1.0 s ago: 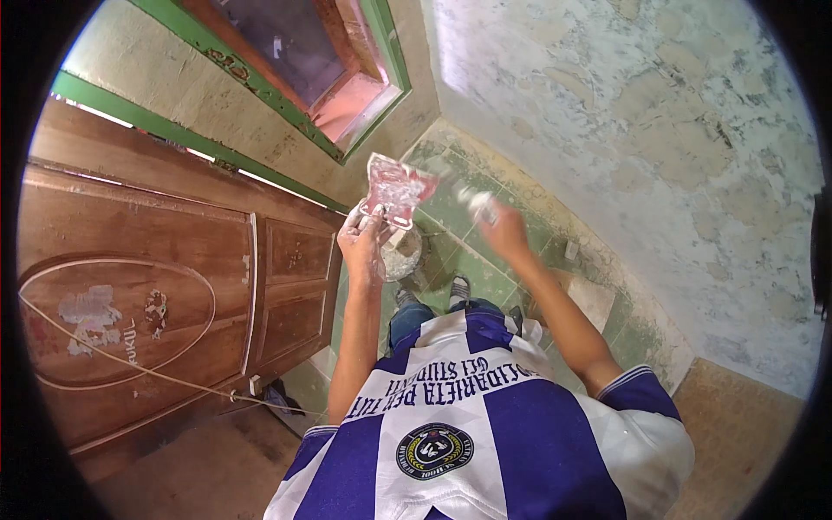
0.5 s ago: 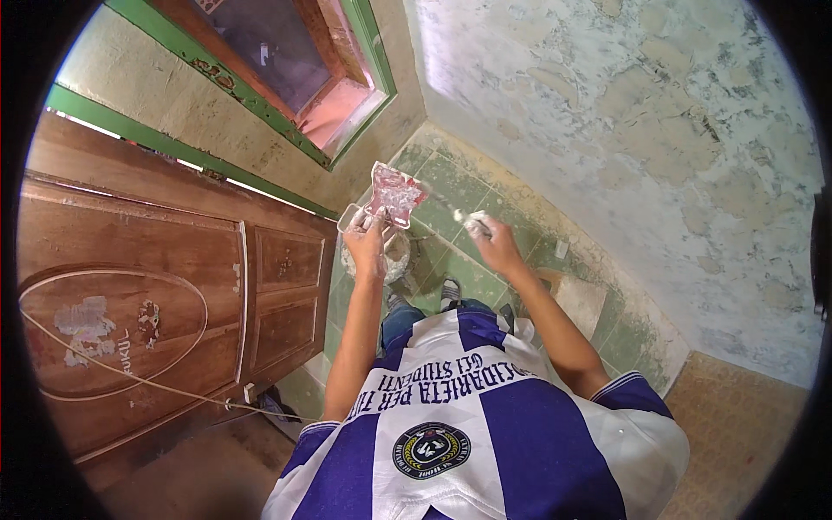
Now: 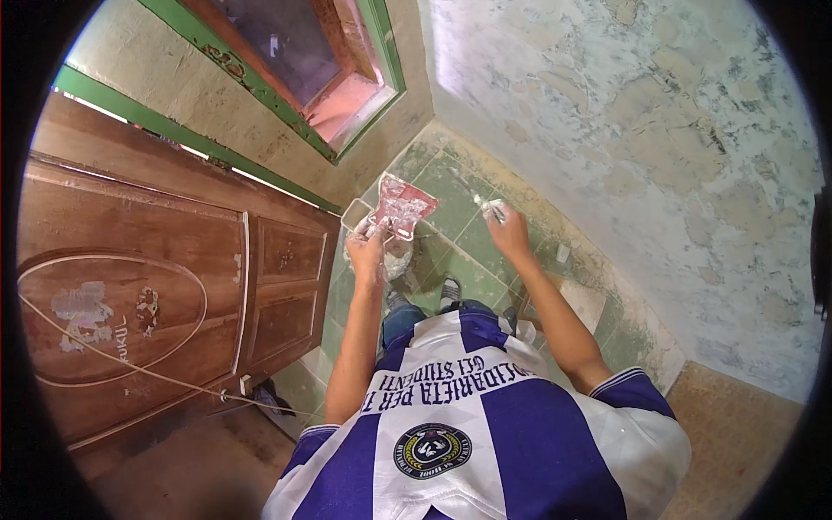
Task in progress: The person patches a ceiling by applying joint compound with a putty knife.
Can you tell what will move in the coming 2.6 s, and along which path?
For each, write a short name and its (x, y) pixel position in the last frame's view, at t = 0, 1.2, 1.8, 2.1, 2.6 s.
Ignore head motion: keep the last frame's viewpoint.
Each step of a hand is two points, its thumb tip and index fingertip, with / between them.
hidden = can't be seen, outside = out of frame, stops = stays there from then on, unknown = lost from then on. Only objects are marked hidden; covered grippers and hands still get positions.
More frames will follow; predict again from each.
red plastic scraper: (402, 207) (409, 233) (410, 235) (413, 235) (400, 221)
metal putty knife: (484, 204) (474, 185) (458, 200) (441, 236) (436, 232)
left hand: (385, 223)/(384, 215) (387, 240)/(387, 230) (386, 238)/(388, 231) (388, 239)/(390, 231) (385, 235)/(381, 220)
right hand: (484, 212)/(488, 209) (482, 199)/(484, 190) (470, 217)/(472, 206) (461, 239)/(460, 226) (453, 241)/(453, 235)

